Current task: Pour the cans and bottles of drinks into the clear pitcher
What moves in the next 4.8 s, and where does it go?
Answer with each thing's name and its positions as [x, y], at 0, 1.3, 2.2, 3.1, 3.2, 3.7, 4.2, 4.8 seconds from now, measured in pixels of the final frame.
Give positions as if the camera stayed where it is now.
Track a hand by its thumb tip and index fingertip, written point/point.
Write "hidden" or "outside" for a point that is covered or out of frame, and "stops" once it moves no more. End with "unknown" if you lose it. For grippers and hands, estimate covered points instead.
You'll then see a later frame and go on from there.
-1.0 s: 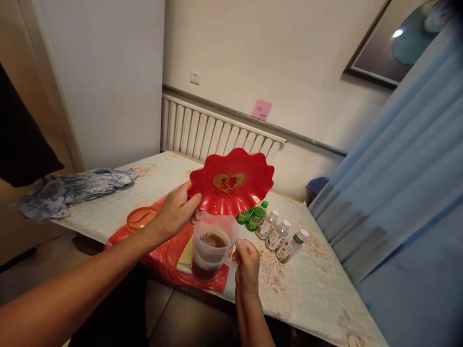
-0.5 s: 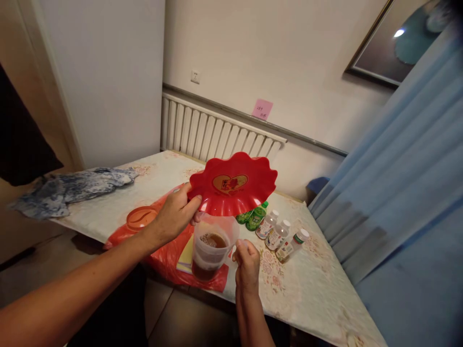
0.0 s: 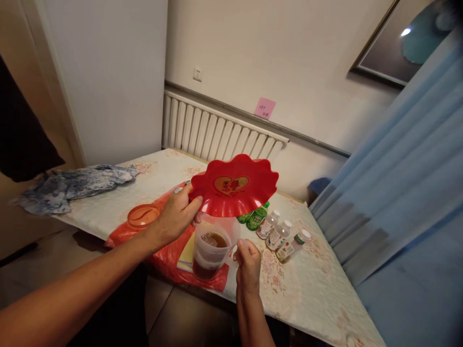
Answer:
red scalloped plastic plate: [234, 186] [170, 216] [171, 228] stops
clear plastic pitcher: [213, 246] [213, 235] [184, 203] [179, 207] stops
left hand: [204, 199]/[203, 199] [163, 226]/[159, 229] [169, 236]/[165, 245] [167, 237]/[165, 246] [167, 239]/[164, 247] [168, 254]/[165, 254] [173, 261]/[167, 261] [180, 263]/[173, 272]
right hand: [240, 240]/[240, 255] [238, 230]/[240, 244] [203, 199]/[204, 210] [209, 222]/[210, 221] [212, 232]/[213, 233] [222, 258]/[219, 259] [224, 261]/[219, 262] [224, 266]/[219, 266]

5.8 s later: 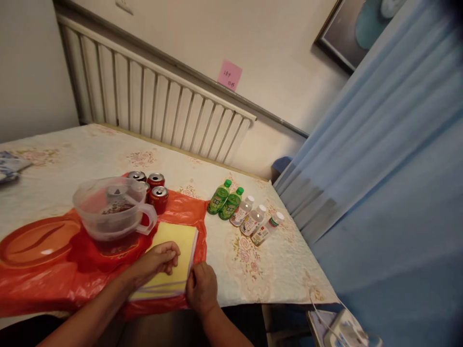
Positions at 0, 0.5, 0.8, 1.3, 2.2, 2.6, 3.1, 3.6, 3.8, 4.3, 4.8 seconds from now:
left hand: [179, 253]/[177, 257] [177, 249]/[177, 252] [175, 252]/[175, 254] [169, 257]/[170, 259] [168, 259]/[168, 261] [168, 261]/[167, 262] [166, 263]/[166, 262] [163, 266]/[165, 264] [162, 266]/[165, 263] [164, 262]/[166, 261] [160, 262]/[162, 262]

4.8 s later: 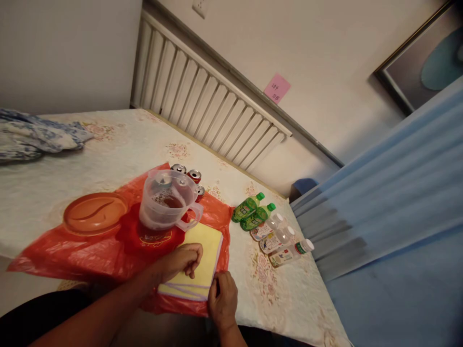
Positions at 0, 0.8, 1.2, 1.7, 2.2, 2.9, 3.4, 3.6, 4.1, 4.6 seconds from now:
right hand: [218, 282]/[212, 283] [218, 282]/[213, 284] [218, 281]/[212, 283] [218, 282]/[212, 284] [218, 282]/[212, 283] [218, 282]/[213, 284] [220, 279]/[214, 282] [222, 253]/[218, 255] [192, 199]/[200, 186] [198, 198]/[206, 189]

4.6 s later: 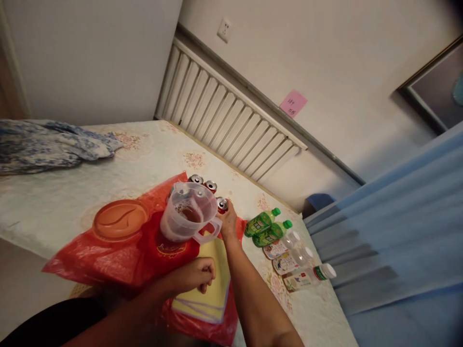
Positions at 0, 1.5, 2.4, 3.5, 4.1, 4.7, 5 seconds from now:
clear plastic pitcher: [186, 215] [187, 217] [250, 217] [236, 254] [237, 252] stops
red drink can: [221, 208] [203, 288] [199, 243] [190, 232] stops
left hand: [210, 280]/[212, 277] [192, 316]/[210, 277] [195, 264]/[204, 231] [190, 249]/[195, 219] stops
right hand: [215, 209]/[223, 201] [217, 219]/[211, 235] [290, 200]/[297, 221] [258, 223]/[271, 241] [256, 220]/[268, 237] stops

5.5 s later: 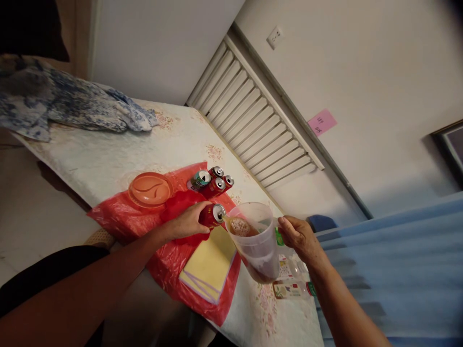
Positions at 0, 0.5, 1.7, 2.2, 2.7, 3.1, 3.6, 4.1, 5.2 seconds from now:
clear plastic pitcher: [255, 241] [256, 241] [254, 242] [254, 242] [250, 242] [247, 242] [251, 233] [245, 211] [209, 202]
red drink can: [212, 216] [211, 216] [211, 217] [211, 217] [211, 217] [211, 217] [209, 211] [196, 191] [175, 187]
left hand: [209, 229]/[217, 206] [209, 229]/[218, 205] [209, 229]/[217, 206] [209, 229]/[217, 206] [208, 229]/[216, 207] [209, 230]/[216, 207] [207, 225]/[212, 204] [202, 203]/[198, 181] [184, 197]/[174, 175]
right hand: [278, 217]/[284, 235] [278, 218]/[284, 235] [277, 218]/[284, 235] [276, 217]/[283, 235] [274, 218]/[281, 235] [275, 221]/[281, 239] [285, 218]/[288, 240] [287, 208]/[286, 224] [240, 210]/[236, 224]

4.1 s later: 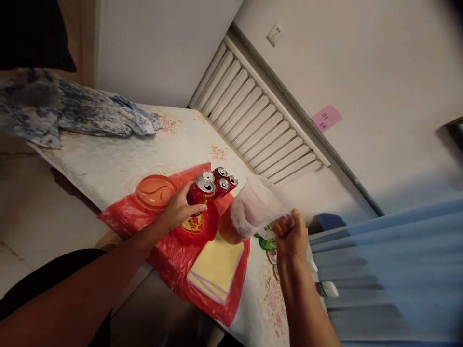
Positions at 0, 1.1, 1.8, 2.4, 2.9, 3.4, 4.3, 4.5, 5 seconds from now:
clear plastic pitcher: [250, 211] [214, 203] stops
red drink can: [200, 192] [180, 189] [209, 249] [225, 252] [233, 252] [238, 253] [267, 252] [271, 248] [264, 240]
left hand: [207, 204]/[202, 183] [189, 198]/[178, 177] [204, 269]/[215, 232] [219, 270]/[230, 238] [233, 269]/[238, 240] [230, 266]/[238, 240] [234, 261]/[238, 245] [233, 261]/[238, 249] [234, 262]/[238, 251]
right hand: [293, 208]/[292, 223] [245, 210]/[241, 224] [244, 211]/[239, 222] [254, 244]/[247, 230] [229, 262]/[243, 239] [235, 259]/[248, 241] [265, 253]/[277, 245] [268, 246]/[278, 242] [262, 241]/[270, 238]

